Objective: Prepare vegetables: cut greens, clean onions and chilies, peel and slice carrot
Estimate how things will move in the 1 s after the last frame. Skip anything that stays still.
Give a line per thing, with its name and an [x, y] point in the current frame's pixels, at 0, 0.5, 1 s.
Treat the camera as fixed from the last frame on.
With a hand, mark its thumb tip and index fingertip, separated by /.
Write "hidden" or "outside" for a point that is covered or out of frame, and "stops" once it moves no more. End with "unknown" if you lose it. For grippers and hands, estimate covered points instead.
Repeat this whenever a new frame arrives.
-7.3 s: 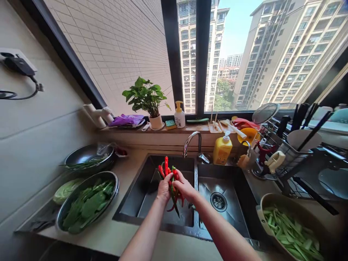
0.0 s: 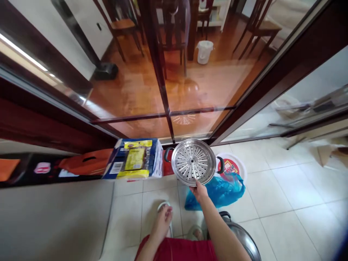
steel steamer pot with black handles: [193, 162] [229, 170] [232, 169]
left hand: [171, 214]/[174, 213] [186, 170]/[189, 169] [187, 163]/[187, 164]
right hand: [195, 180]/[195, 181] [226, 192]/[227, 188] [226, 186]/[226, 184]

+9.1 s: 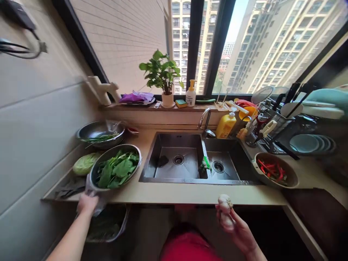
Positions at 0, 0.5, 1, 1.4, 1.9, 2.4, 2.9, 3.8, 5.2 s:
white garlic bulb: [225, 202] [198, 171] [194, 168] [188, 174] [189, 175] [189, 175] [190, 175] [115, 221] [83, 231]
white garlic bulb: [227, 220] [201, 185] [207, 179] [206, 177] [203, 189] [209, 187] stops
left hand: [101, 190]/[93, 195] [143, 190]/[138, 189] [190, 168]/[195, 167] [184, 174]/[191, 172] [192, 176]/[186, 172] [187, 170]/[191, 173] [188, 172]/[188, 174] [111, 213]/[113, 223] [91, 233]/[91, 221]
right hand: [228, 208]/[220, 204] [202, 171]/[198, 174] [209, 174]/[204, 173] [208, 171]/[204, 172] [206, 190]/[201, 184] [210, 193]/[208, 179] [190, 179]/[188, 170] [117, 213]/[118, 214] [89, 224]/[88, 223]

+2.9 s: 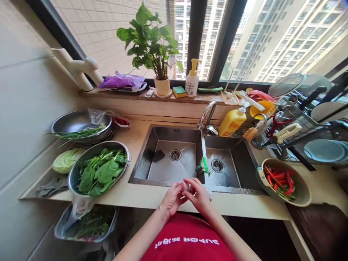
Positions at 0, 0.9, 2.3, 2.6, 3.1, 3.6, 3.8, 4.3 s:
white garlic bulb: [185, 187] [94, 240] [64, 243] [66, 243] [66, 238] [65, 243] [55, 247] [60, 243]
left hand: [183, 183]/[183, 185] [87, 234]/[93, 242] [72, 244]/[75, 230] [72, 247]/[78, 229] [64, 245]/[71, 227] [77, 240]/[79, 232] [59, 245]/[76, 233] [56, 247]/[64, 233]
right hand: [184, 192]/[184, 181] [98, 230]/[100, 229] [69, 236]/[70, 233] [74, 235]/[70, 241] [81, 222]/[81, 225] [59, 242]/[73, 235] [58, 236]/[73, 231] [79, 223]/[90, 221]

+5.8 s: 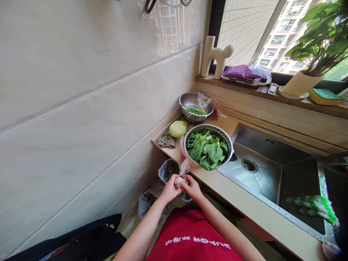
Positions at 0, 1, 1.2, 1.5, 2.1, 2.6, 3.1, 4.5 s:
white garlic bulb: [179, 182] [181, 184] [182, 185] [181, 184] [179, 184] [174, 182] [173, 176] [209, 180]
left hand: [183, 188]/[180, 179] [185, 191]/[186, 178] [185, 194]/[183, 180] [185, 189]/[180, 177] [184, 191]/[181, 179] [172, 180]/[176, 180] [171, 175]/[174, 177] [211, 188]/[212, 179]
right hand: [181, 183]/[180, 179] [183, 182]/[183, 185] [187, 180]/[186, 185] [186, 180]/[186, 183] [182, 181]/[182, 184] [186, 185]/[184, 180] [183, 181]/[183, 181] [202, 189]/[201, 186]

